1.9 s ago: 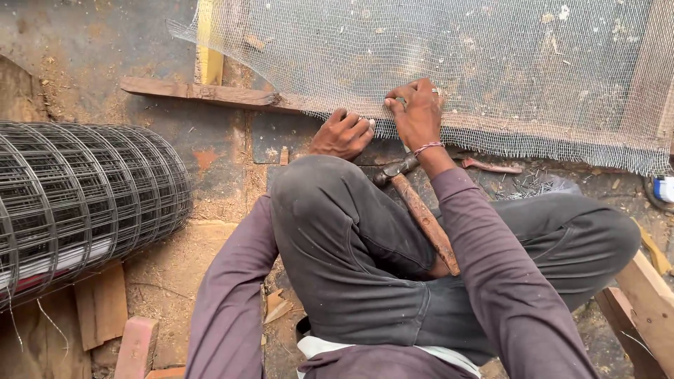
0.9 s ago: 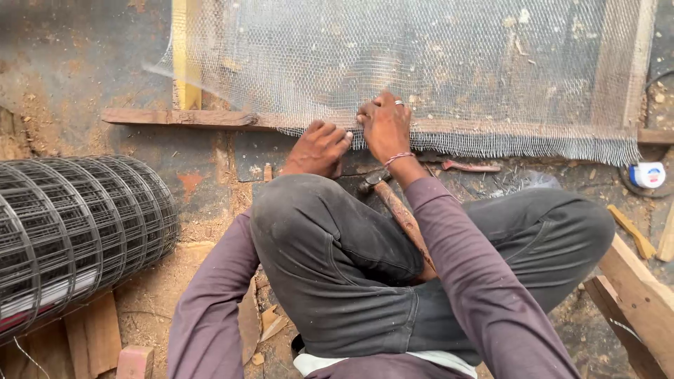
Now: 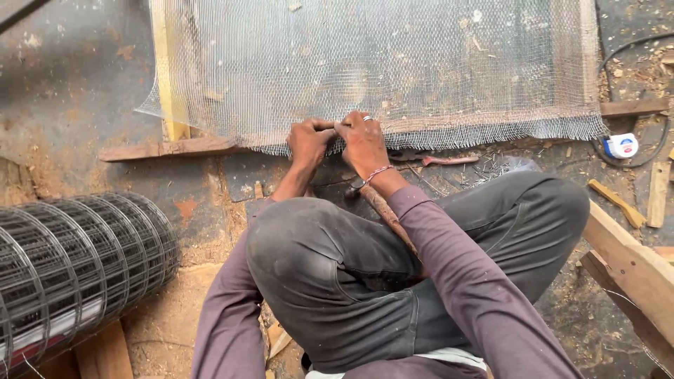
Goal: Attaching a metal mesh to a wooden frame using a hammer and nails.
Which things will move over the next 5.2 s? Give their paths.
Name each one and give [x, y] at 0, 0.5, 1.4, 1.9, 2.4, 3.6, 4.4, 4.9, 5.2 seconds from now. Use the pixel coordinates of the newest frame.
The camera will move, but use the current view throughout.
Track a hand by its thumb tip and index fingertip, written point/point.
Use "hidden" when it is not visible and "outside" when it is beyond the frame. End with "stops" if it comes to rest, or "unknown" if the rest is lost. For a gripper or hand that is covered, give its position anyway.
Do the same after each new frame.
ball-peen hammer with wooden handle: [385, 213] [385, 213] [395, 215] [411, 229] [396, 168] [369, 159] [379, 128] [372, 137] [368, 141]
left hand: [337, 129]/[332, 125] [336, 130]/[335, 127] [341, 129]/[338, 128] [342, 130]/[339, 126] [338, 129]/[336, 127] [340, 130]/[337, 128] [331, 136]/[317, 111] stops
right hand: [350, 138]/[337, 128] [346, 142]/[339, 131] [378, 216]/[390, 192] [403, 239]/[407, 218] [386, 197]/[390, 152] [367, 184]/[368, 149] [368, 165]/[380, 116] [364, 170]/[373, 128] [364, 174]/[370, 131]

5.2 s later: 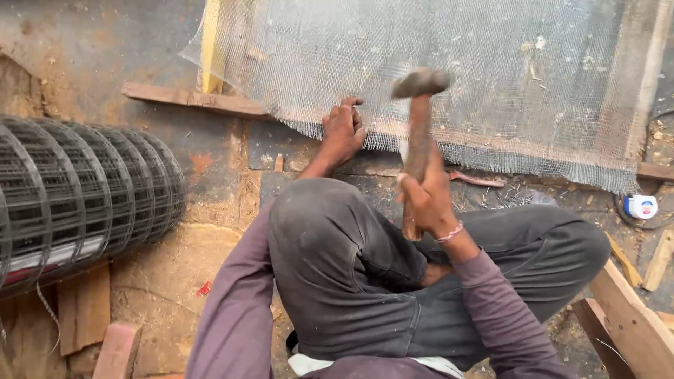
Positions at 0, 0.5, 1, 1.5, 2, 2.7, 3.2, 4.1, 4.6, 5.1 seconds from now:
ball-peen hammer with wooden handle: [418, 145] [423, 148] [421, 148] [433, 136] [411, 153] [425, 146] [400, 159] [404, 200] [409, 214] [409, 214]
left hand: [364, 130]/[361, 100] [364, 131]/[359, 101] [365, 161]/[357, 141] [359, 155]/[358, 142] [359, 155]/[357, 142] [367, 161]/[358, 140] [366, 158]/[361, 139] [293, 132]/[304, 106] [311, 104]/[320, 85] [306, 98]/[307, 78]
right hand: [402, 178]/[419, 135] [408, 173]/[412, 141] [407, 173]/[410, 142] [411, 170]/[418, 135] [407, 180]/[408, 152] [407, 184]/[425, 141] [398, 185]/[407, 145] [405, 220]/[403, 193] [406, 267]/[401, 263] unknown

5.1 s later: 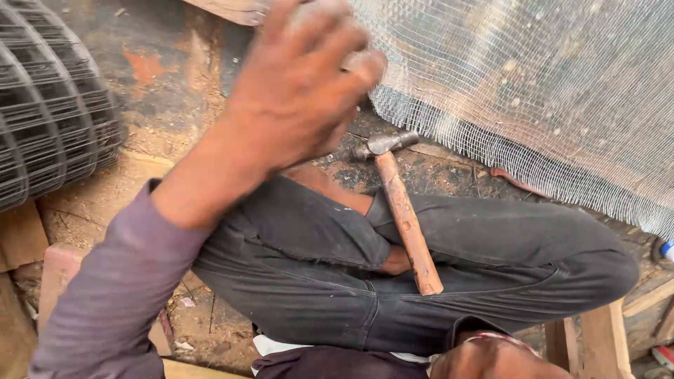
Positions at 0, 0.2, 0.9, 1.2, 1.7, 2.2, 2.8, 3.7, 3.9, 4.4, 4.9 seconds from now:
left hand: [351, 90]/[367, 63] [362, 85]/[317, 46] [353, 107]/[336, 102] [355, 114]/[294, 88] [368, 103]/[305, 102] [367, 109]/[361, 125] [371, 110]/[368, 122] [371, 115]/[367, 125] [365, 112]/[362, 124] [365, 114]/[356, 122] [370, 111]/[360, 116]

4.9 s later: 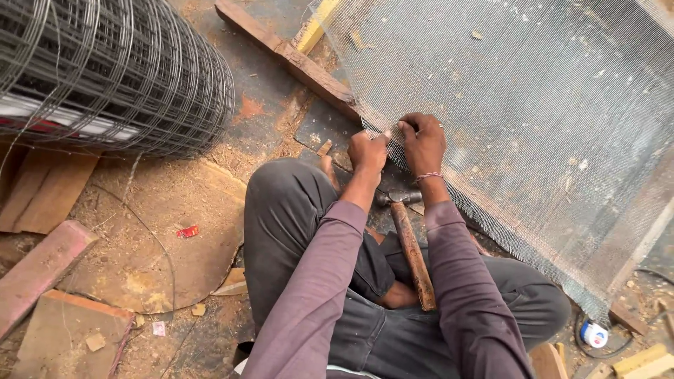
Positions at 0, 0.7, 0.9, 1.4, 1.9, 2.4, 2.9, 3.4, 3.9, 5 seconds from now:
left hand: [391, 133]/[381, 139] [391, 137]/[386, 142] [395, 137]/[390, 140] [396, 136]/[388, 141] [391, 133]/[379, 139] [392, 137]/[376, 143] [400, 117]/[400, 109] [397, 119]/[399, 114] [397, 118]/[398, 78] [406, 126]/[408, 126]
right hand: [401, 122]/[404, 123] [394, 131]/[398, 131] [402, 130]/[408, 128] [401, 133]/[404, 129] [397, 133]/[399, 130] [396, 135]/[399, 133] [401, 135]/[404, 130] [406, 145]/[403, 133] [405, 151]/[405, 129] [401, 166]/[402, 156]

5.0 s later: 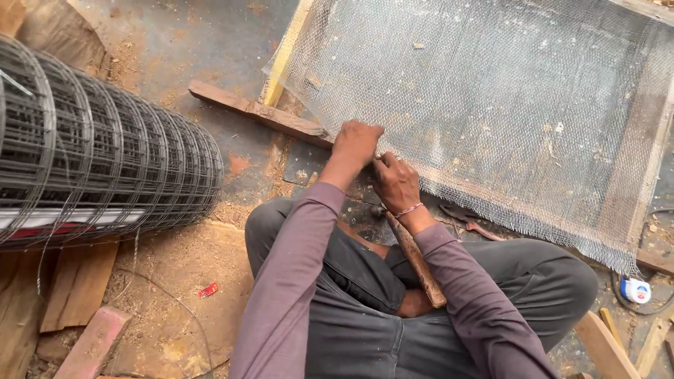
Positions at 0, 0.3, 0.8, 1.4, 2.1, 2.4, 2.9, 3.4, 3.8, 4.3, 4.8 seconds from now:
ball-peen hammer with wooden handle: [411, 252] [411, 252] [411, 252] [411, 242] [424, 202] [404, 165] [397, 165] [403, 168] [404, 163] [411, 169] [407, 169]
left hand: [372, 135]/[375, 134] [368, 137]/[374, 136] [367, 138]/[372, 138] [365, 138]/[369, 132] [358, 137]/[360, 117] [359, 137]/[360, 121] [357, 139]/[356, 120] [357, 143]/[357, 125] [357, 143]/[359, 123] [352, 139]/[356, 115] [343, 154]/[335, 153]
right hand: [379, 172]/[376, 163] [380, 168]/[372, 159] [381, 168]/[372, 158] [396, 250]/[408, 214] [408, 239]/[411, 210] [391, 189]/[399, 174] [389, 186]/[396, 174] [394, 190]/[400, 179] [394, 191]/[401, 181] [401, 196]/[407, 175] [401, 182]/[404, 177]

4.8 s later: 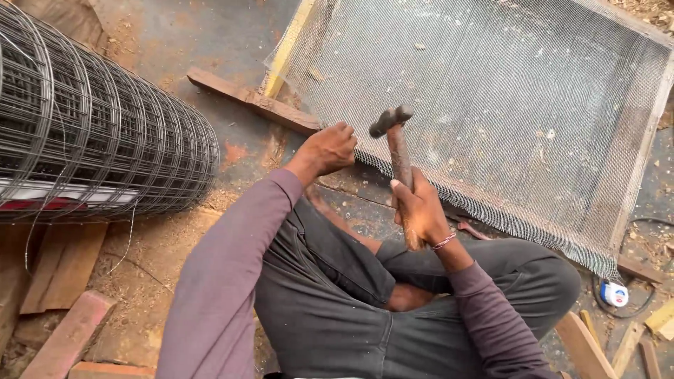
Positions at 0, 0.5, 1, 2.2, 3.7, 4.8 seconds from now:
ball-peen hammer with wooden handle: [402, 169] [385, 170] [386, 164] [392, 162] [383, 223] [389, 228]
left hand: [340, 152]/[332, 151] [339, 155]/[332, 155] [342, 153]/[336, 154] [333, 140]/[329, 141] [333, 130]/[335, 126] [363, 159]/[359, 157]
right hand: [396, 183]/[399, 178] [383, 180]/[391, 179] [383, 174]/[390, 173] [391, 169]/[391, 167] [387, 240]/[390, 224] [465, 225]/[469, 221]

